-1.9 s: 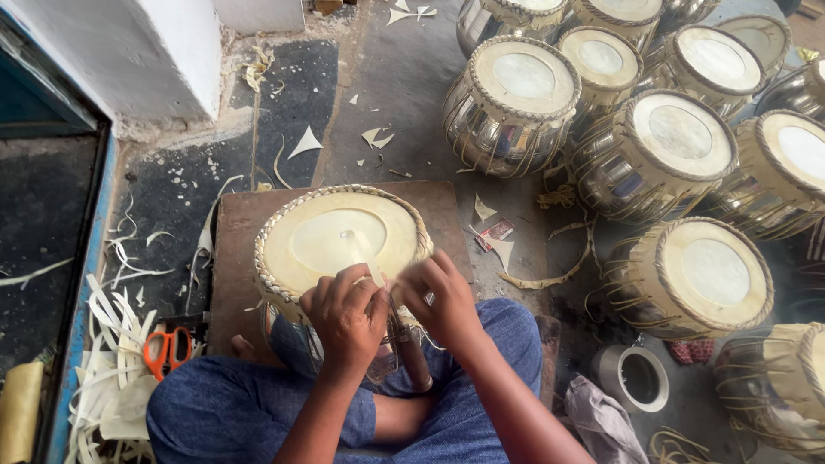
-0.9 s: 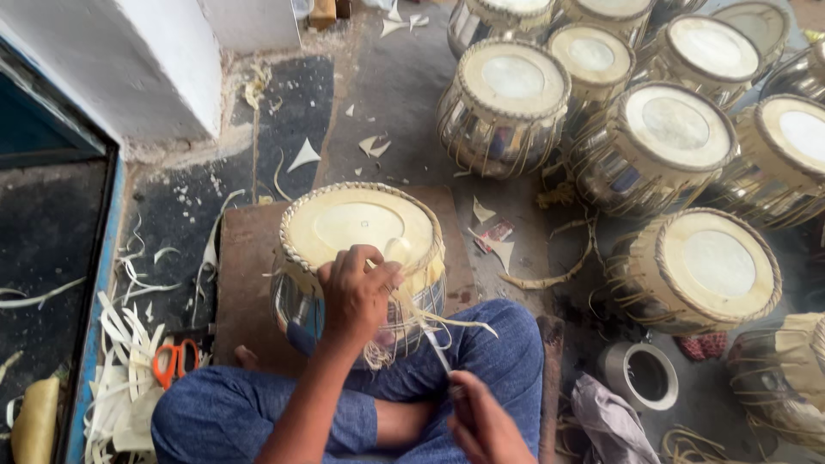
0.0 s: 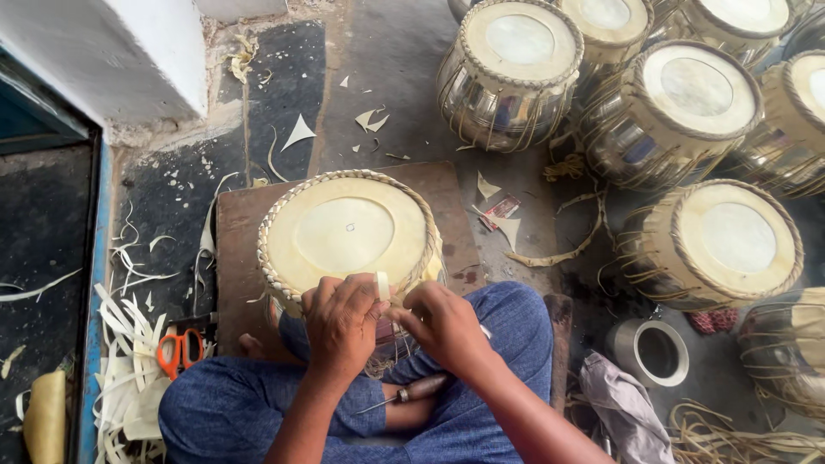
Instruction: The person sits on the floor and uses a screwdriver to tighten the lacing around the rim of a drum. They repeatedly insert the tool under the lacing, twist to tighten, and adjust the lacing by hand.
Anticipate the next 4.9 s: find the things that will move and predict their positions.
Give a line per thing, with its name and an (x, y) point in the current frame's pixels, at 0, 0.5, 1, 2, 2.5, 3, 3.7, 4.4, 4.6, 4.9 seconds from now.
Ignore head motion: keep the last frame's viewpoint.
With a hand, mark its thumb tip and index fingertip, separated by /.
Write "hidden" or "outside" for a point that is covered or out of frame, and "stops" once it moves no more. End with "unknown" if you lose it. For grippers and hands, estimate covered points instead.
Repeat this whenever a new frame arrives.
tabla drum with braided rim being laced: (349, 247) (348, 240) (354, 238) (365, 247) (352, 251) (364, 256) (353, 243) (356, 234) (360, 239) (363, 258)
wooden-handled screwdriver-like awl: (415, 391) (415, 391) (415, 391) (431, 387) (693, 375) (711, 307) (401, 241) (356, 255) (360, 269) (367, 290)
pale rawhide lacing strip: (383, 286) (411, 326) (410, 314) (416, 351) (418, 368) (418, 368) (418, 368) (418, 368) (418, 368) hidden
left hand: (387, 305)/(387, 288) (384, 298)/(380, 298) (388, 305)/(383, 294) (373, 338)/(376, 326) (359, 341)/(355, 322) (360, 312)/(357, 301) (361, 298)/(358, 285) (345, 288)/(346, 273) (346, 293)/(342, 278) (347, 303)/(344, 293)
right hand: (401, 309)/(414, 305) (428, 352)/(440, 348) (430, 326)/(435, 322) (416, 440)/(413, 411) (688, 384)/(707, 373) (740, 320)/(746, 309) (412, 196)/(415, 177) (346, 205)/(338, 213) (341, 213)/(346, 228) (341, 241)/(339, 253)

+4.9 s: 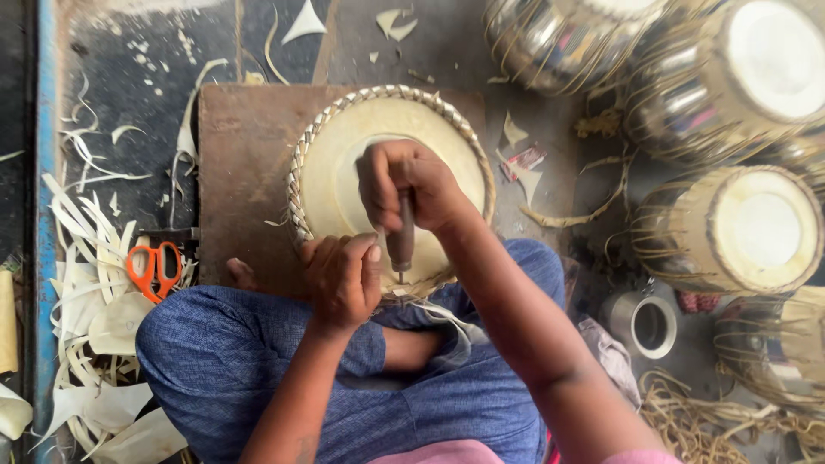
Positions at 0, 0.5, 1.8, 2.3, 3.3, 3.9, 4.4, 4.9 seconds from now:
tabla drum with braided rim being laced: (391, 196) (384, 199) (392, 197) (392, 197) (392, 197) (392, 197) (425, 194) (400, 201)
wooden-handled screwdriver-like awl: (401, 236) (390, 223) (390, 223) (390, 223) (390, 223) (389, 221) (416, 213) (511, 41)
pale rawhide lacing strip: (445, 317) (429, 306) (377, 336) (376, 323) (378, 320) (382, 320) (388, 320) (395, 320)
left hand: (374, 247)/(371, 235) (377, 295)/(371, 278) (387, 327)/(395, 315) (386, 312)/(388, 303) (400, 307)/(401, 300) (398, 310)/(396, 302) (444, 292)/(441, 271) (498, 282)/(511, 260)
right hand: (383, 175)/(379, 189) (409, 327)/(410, 315) (412, 348)/(409, 339) (439, 309)/(436, 298) (415, 308)/(414, 295) (376, 209)/(387, 163) (396, 233)/(395, 199) (466, 131)/(457, 120)

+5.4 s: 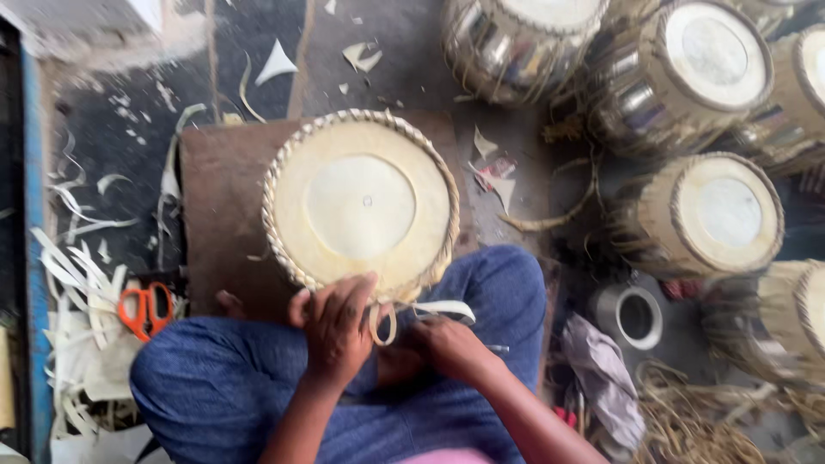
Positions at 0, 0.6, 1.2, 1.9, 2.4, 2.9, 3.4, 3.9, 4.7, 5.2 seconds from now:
tabla drum with braided rim being laced: (361, 213) (366, 210) (368, 210) (370, 220) (336, 208) (345, 213) (362, 217) (359, 210) (362, 213) (363, 217)
wooden-handled screwdriver-like awl: (445, 343) (422, 349) (422, 349) (446, 348) (668, 311) (678, 296) (484, 230) (396, 211) (371, 254) (371, 243)
pale rawhide lacing strip: (383, 325) (399, 282) (430, 326) (400, 214) stops
pale rawhide lacing strip: (445, 309) (445, 309) (445, 309) (445, 309) (445, 309) (445, 309) (445, 309) (445, 309) (445, 309) (389, 323)
left hand: (386, 303)/(371, 278) (372, 304)/(374, 289) (386, 300)/(375, 293) (376, 315)/(370, 300) (343, 307)/(339, 288) (357, 300)/(350, 285) (377, 280)/(369, 282) (372, 265)/(365, 272) (356, 263)/(352, 257) (352, 262)/(351, 261)
right hand: (415, 350)/(405, 335) (421, 262)/(418, 251) (390, 289)/(387, 282) (413, 354)/(406, 330) (651, 325)/(670, 301) (709, 289)/(698, 280) (504, 188)/(534, 157) (417, 172)/(404, 168) (342, 224)/(350, 242) (395, 340)/(396, 335)

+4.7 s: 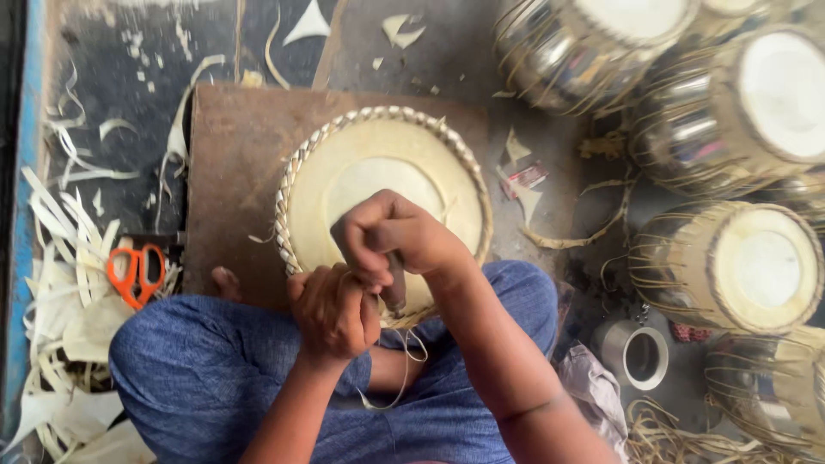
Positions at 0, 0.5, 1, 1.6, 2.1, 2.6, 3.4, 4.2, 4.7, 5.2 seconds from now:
wooden-handled screwdriver-like awl: (393, 277) (393, 263) (393, 263) (393, 263) (393, 263) (393, 263) (393, 263) (414, 265) (592, 130) (425, 368)
pale rawhide lacing strip: (402, 374) (398, 341) (384, 370) (368, 363) (368, 362) (369, 348) (368, 350) (390, 352) (400, 306) (410, 258)
left hand: (372, 280)/(369, 273) (369, 282)/(368, 280) (354, 339)/(345, 344) (371, 362)/(385, 348) (381, 351)/(386, 340) (371, 340)/(376, 331) (384, 339)/(385, 331) (383, 338)/(360, 317) (394, 324)/(383, 313) (392, 324)/(389, 304)
right hand: (364, 240)/(371, 261) (403, 364)/(405, 359) (385, 411)/(374, 412) (413, 381)/(408, 371) (421, 360)/(422, 353) (428, 340)/(429, 325) (403, 331)/(404, 328) (403, 227)/(408, 200) (577, 133)/(557, 108) (417, 372)/(418, 353)

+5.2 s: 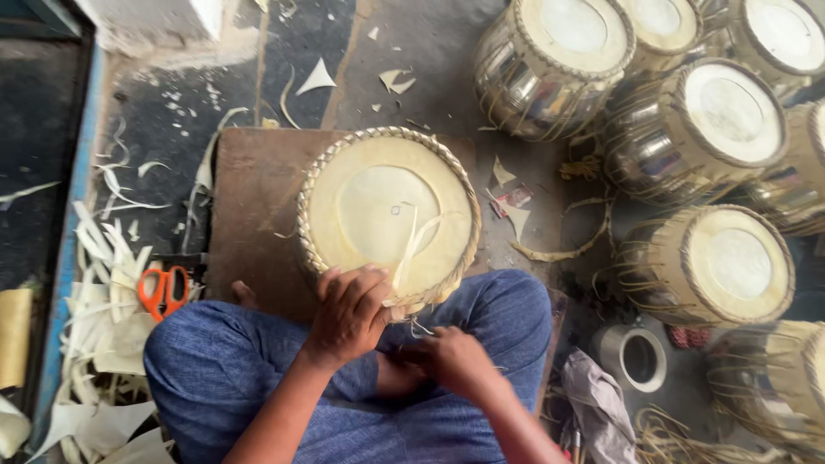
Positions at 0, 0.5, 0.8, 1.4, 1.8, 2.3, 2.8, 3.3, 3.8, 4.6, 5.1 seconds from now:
tabla drum with braided rim being laced: (389, 224) (389, 226) (385, 224) (374, 231) (376, 229) (374, 225) (375, 221) (369, 217) (370, 219) (383, 235) (378, 229)
wooden-handled screwdriver-like awl: (425, 353) (431, 359) (431, 359) (438, 363) (501, 328) (476, 259) (485, 314) (486, 321) (479, 352) (423, 341) (420, 356)
pale rawhide lacing strip: (406, 245) (409, 272) (455, 314) (426, 244) stops
left hand: (392, 305)/(389, 284) (401, 314)/(385, 295) (412, 311)/(392, 301) (409, 316)/(398, 296) (410, 317)/(414, 287) (411, 315)/(410, 285) (408, 313)/(408, 283) (406, 308)/(399, 295) (406, 309)/(397, 300) (410, 318)/(405, 309) (402, 308)/(395, 301)
right hand: (419, 361)/(419, 344) (416, 291)/(420, 285) (406, 291)/(408, 284) (426, 366)/(425, 348) (496, 359)/(490, 293) (479, 241)/(507, 224) (501, 339)/(472, 314) (492, 341)/(458, 303) (468, 374)/(463, 329) (427, 343)/(415, 311) (423, 366)/(415, 327)

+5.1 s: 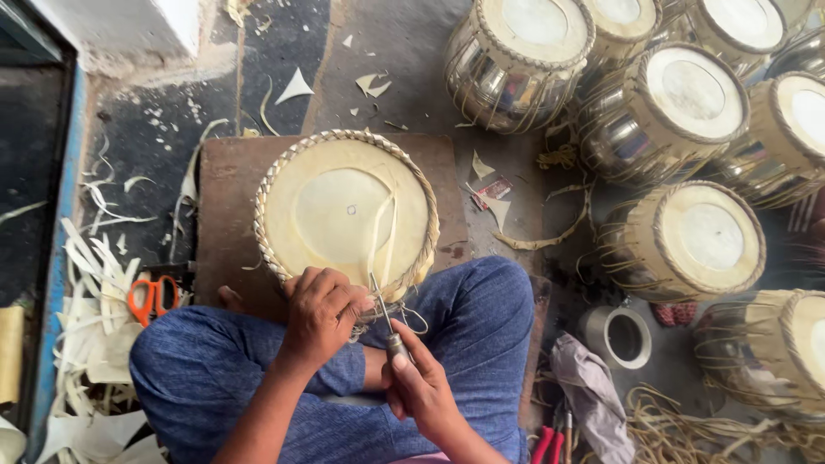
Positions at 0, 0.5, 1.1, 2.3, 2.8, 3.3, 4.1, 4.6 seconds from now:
wooden-handled screwdriver-like awl: (398, 351) (409, 370) (410, 376) (399, 356) stops
pale rawhide lacing strip: (376, 236) (382, 236) (397, 311) (357, 273) stops
left hand: (372, 300)/(366, 294) (377, 264)/(370, 261) (381, 301)/(379, 282) (357, 283)/(345, 289) (355, 281)/(343, 289) (359, 280)/(347, 288) (364, 283)/(352, 292) (352, 282)/(344, 282)
right hand: (397, 359)/(392, 322) (406, 368)/(400, 331) (419, 344)/(405, 328) (381, 366)/(384, 324) (383, 364)/(383, 323) (381, 364)/(382, 324) (389, 366)/(379, 325) (390, 367)/(380, 326)

